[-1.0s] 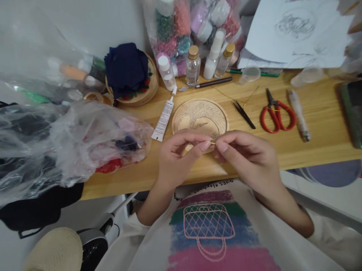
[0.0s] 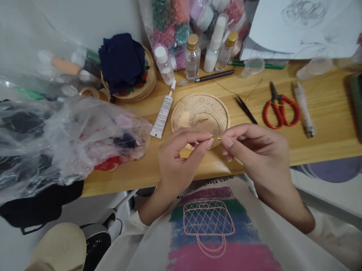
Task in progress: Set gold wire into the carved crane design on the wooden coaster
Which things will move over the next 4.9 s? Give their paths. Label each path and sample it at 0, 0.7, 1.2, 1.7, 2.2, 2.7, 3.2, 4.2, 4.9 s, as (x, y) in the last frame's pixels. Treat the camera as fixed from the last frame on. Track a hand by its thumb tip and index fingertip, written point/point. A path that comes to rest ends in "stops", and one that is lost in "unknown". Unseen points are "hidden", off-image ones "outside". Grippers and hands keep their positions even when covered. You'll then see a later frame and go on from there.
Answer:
short gold wire piece: (217, 139) (217, 140) (218, 141) (218, 140) (218, 140) (225, 142) (230, 150) (230, 150) (219, 140)
left hand: (209, 140)/(215, 140) (214, 143)/(216, 145) (212, 146)/(218, 147) (209, 147)/(218, 147) (209, 148)/(216, 146) (222, 148)/(225, 139) (225, 151)/(238, 159) (226, 150)/(231, 158) (220, 140)/(217, 147)
right hand: (218, 138)/(221, 140) (219, 138)/(223, 138) (220, 142)/(222, 141) (220, 142)/(222, 140) (218, 140)/(222, 141) (223, 142)/(228, 141) (229, 153)/(232, 151) (227, 155)/(233, 150) (223, 145)/(223, 138)

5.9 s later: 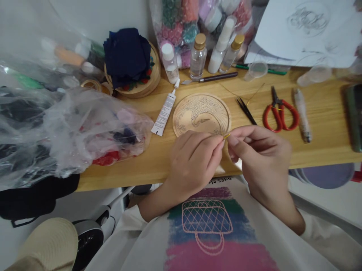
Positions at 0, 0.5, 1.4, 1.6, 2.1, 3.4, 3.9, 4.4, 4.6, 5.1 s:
left hand: (222, 143)/(223, 141) (221, 140)/(226, 144) (220, 142)/(220, 143) (218, 143)/(220, 142) (220, 140)/(225, 148) (216, 141)/(217, 149) (219, 143)/(217, 152) (217, 142)/(219, 149) (218, 142)/(219, 150) (221, 143)/(223, 149)
right hand: (225, 139)/(228, 138) (227, 140)/(228, 138) (225, 138)/(226, 140) (227, 136)/(228, 140) (228, 136)/(229, 142) (229, 132)/(228, 140) (218, 142)/(223, 144) (217, 142)/(221, 145) (225, 138)/(223, 147) (221, 144)/(225, 144)

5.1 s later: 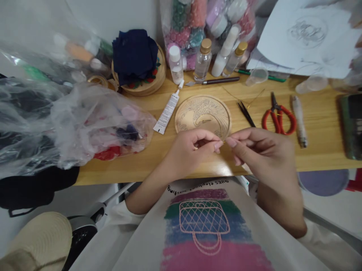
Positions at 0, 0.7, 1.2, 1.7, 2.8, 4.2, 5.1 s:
right hand: (221, 143)/(225, 144) (222, 139)/(226, 142) (225, 135)/(223, 140) (224, 138)/(226, 139) (226, 136)/(227, 137) (223, 140)/(224, 141) (224, 142)/(226, 141)

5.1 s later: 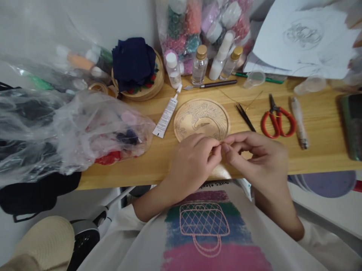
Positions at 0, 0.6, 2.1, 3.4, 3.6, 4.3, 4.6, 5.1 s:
short gold wire piece: (221, 143) (226, 143) (196, 118) (203, 119) stops
left hand: (218, 145)/(216, 150) (220, 147)/(225, 151) (192, 120)/(193, 125) (197, 121)/(201, 123) (198, 119)/(200, 124) (202, 120)/(201, 125) (203, 119)/(201, 125) (201, 118)/(198, 126)
right hand: (222, 146)/(223, 145) (225, 143)/(229, 145) (193, 120)/(199, 121) (202, 114)/(206, 119) (203, 113)/(208, 118) (202, 115)/(205, 119) stops

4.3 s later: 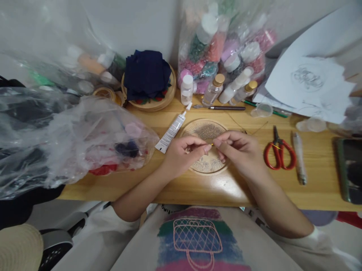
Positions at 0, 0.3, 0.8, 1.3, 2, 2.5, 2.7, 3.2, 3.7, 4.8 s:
right hand: (212, 142)/(214, 146) (211, 143)/(214, 147) (211, 145)/(213, 148) (209, 149)/(213, 149) (207, 150)/(212, 150) (207, 152)/(213, 150) (208, 148)/(212, 149) (211, 149)/(212, 150) (214, 150)/(213, 152) (213, 147)/(209, 149)

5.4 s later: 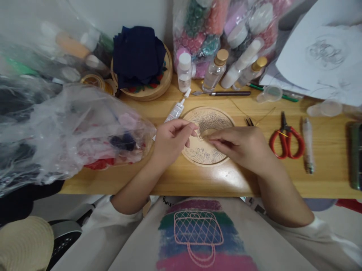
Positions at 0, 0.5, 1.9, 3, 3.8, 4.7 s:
white glue tube: (171, 119) (173, 121) (269, 139) (296, 116) (253, 130) (246, 130)
small white glue cap: (188, 93) (188, 93) (194, 122) hidden (174, 116) (174, 116)
left hand: (194, 124)/(197, 131) (184, 118)/(185, 118) (192, 116)/(190, 129) (183, 114)/(181, 106) (250, 196)/(246, 172) (249, 191)/(246, 174)
right hand: (210, 141)/(205, 143) (210, 144)/(210, 146) (225, 141)/(228, 122) (263, 105)/(264, 113) (244, 117)/(240, 130) (243, 120)/(240, 131)

